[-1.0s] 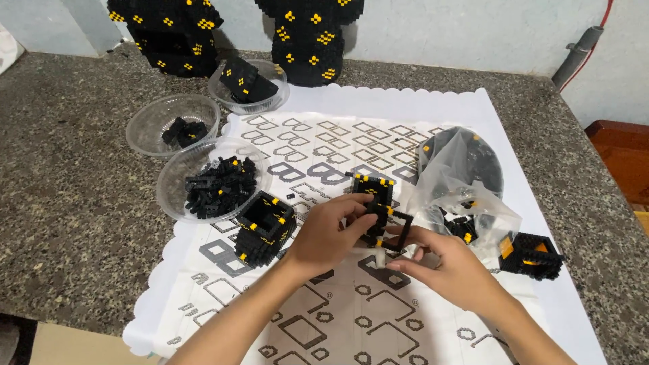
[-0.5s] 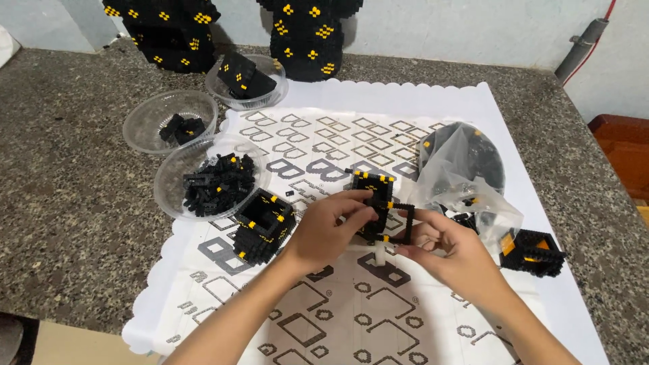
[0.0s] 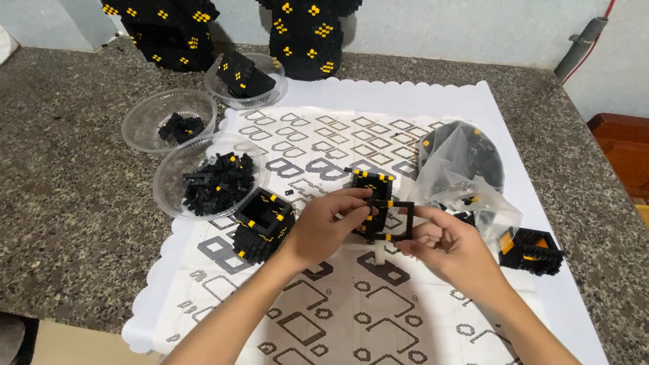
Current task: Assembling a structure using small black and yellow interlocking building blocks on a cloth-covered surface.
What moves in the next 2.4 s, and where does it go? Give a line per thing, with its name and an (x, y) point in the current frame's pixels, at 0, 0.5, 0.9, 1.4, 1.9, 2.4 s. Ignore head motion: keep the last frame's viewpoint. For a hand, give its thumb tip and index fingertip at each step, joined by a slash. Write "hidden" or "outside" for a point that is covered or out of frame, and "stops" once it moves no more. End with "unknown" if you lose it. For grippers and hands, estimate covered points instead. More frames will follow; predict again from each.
black and yellow square block frame: (390, 221) (387, 225) (383, 229) stops
left hand: (365, 210)/(373, 216) (368, 209)/(372, 221) (371, 211)/(373, 209) (378, 226)/(374, 197) (382, 254)/(376, 195) (374, 252)/(376, 207)
right hand: (403, 245)/(405, 224) (392, 255)/(394, 209) (390, 256)/(390, 213) stops

